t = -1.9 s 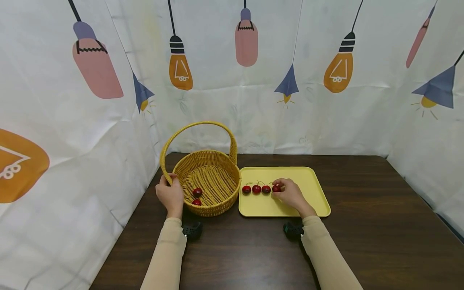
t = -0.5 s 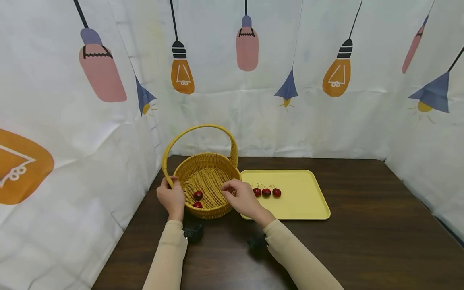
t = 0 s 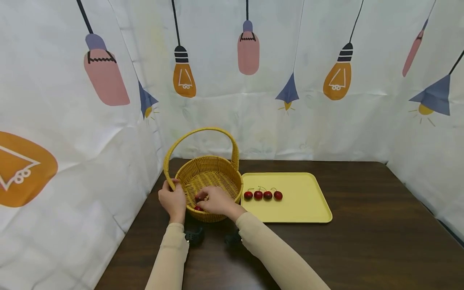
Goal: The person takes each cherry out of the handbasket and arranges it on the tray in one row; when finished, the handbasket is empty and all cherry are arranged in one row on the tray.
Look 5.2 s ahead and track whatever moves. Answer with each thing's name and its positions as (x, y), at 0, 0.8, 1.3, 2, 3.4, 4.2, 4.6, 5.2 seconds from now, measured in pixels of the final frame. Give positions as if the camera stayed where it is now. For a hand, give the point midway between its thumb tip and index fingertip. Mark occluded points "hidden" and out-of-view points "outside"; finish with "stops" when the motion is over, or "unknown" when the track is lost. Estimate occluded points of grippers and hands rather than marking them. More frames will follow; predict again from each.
red cherry: (198, 208) hidden hidden (235, 191) (284, 188) (287, 194) stops
right hand: (189, 203) (185, 209) (185, 209) (223, 194) (277, 189) (279, 196) (279, 195) (281, 182)

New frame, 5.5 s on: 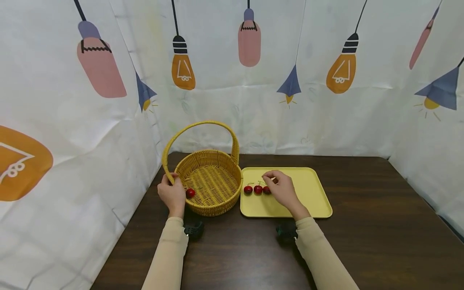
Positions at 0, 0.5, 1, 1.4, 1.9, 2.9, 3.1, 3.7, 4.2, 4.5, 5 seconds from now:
red cherry: (190, 193) (190, 193) (190, 193) (190, 193) (190, 193) (191, 194) (196, 195) (198, 189) (222, 186) (239, 181) (273, 172)
right hand: (257, 179) (230, 190) (212, 189) (200, 190) (191, 185) (181, 198) (182, 202) (187, 192) (208, 189) (228, 184) (263, 173)

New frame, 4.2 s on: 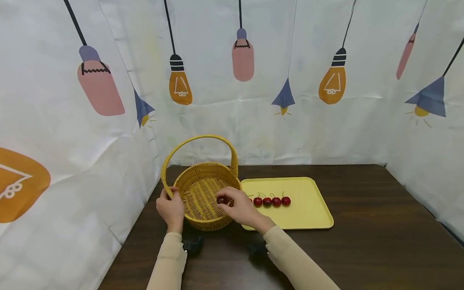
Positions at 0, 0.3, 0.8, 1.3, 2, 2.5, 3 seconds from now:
red cherry: (221, 200) (238, 194) (272, 183) (297, 186) (300, 199) (296, 201) (296, 200)
right hand: (208, 203) (227, 197) (262, 185) (290, 188) (292, 200) (289, 203) (289, 201)

